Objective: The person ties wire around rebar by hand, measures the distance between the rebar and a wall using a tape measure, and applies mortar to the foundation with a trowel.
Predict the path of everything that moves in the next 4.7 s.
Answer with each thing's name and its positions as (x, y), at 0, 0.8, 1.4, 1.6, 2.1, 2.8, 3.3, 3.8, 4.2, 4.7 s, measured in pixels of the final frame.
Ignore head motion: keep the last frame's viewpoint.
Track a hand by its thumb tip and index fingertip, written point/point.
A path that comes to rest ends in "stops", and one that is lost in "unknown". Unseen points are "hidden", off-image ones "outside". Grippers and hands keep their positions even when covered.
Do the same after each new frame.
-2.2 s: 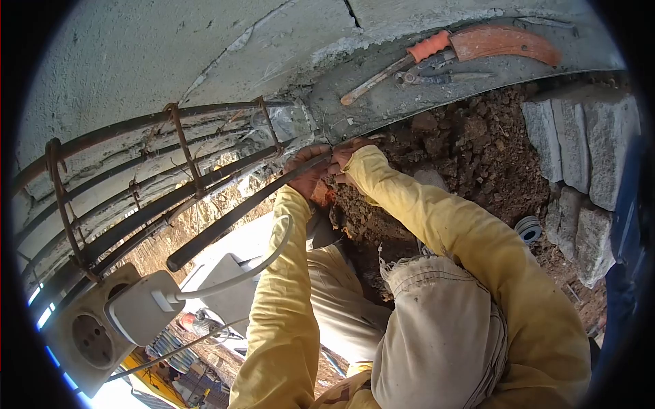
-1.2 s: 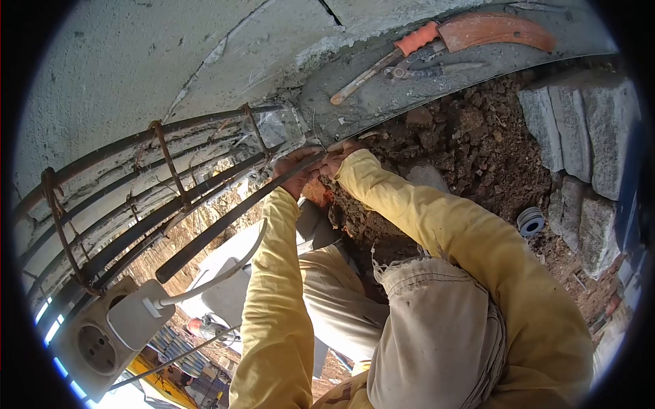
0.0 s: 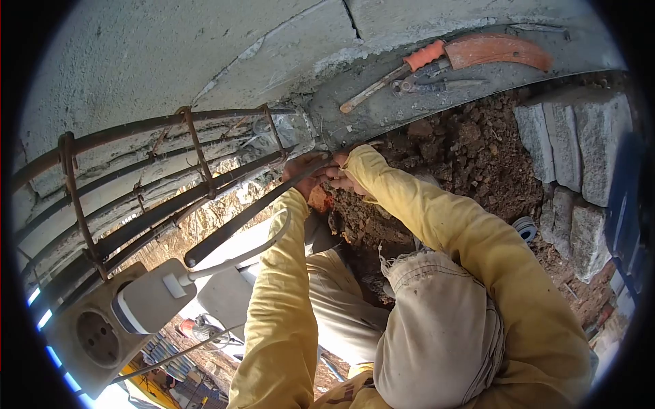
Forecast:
right hand: (335, 156)/(334, 159) (330, 161)/(329, 163) (336, 162)/(335, 164) (335, 164)/(339, 165) (325, 169)/(327, 171) (333, 163)/(335, 168) (334, 163)/(334, 164) (330, 163)/(327, 167) (336, 159)/(336, 165) (331, 154)/(331, 157)

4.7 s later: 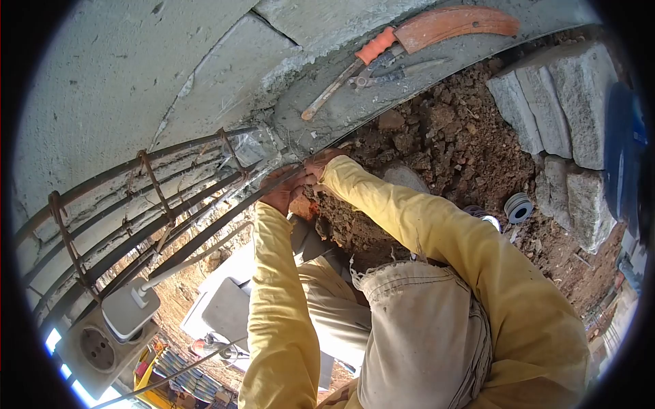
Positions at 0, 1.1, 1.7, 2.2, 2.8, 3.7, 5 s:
left hand: (289, 171)/(294, 167) (296, 173)/(299, 172) stops

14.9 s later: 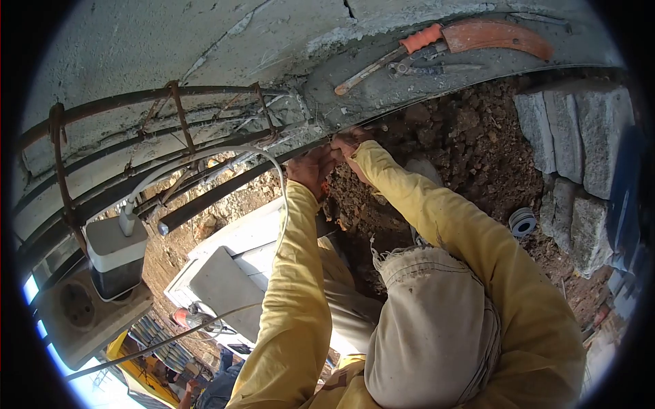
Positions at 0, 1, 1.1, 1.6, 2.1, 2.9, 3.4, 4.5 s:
right hand: (333, 136)/(337, 138) (331, 147)/(330, 147) (331, 161)/(331, 159) (333, 143)/(332, 146) (330, 141)/(330, 143) (330, 141)/(332, 144) (333, 142)/(337, 141) (332, 141)/(332, 137)

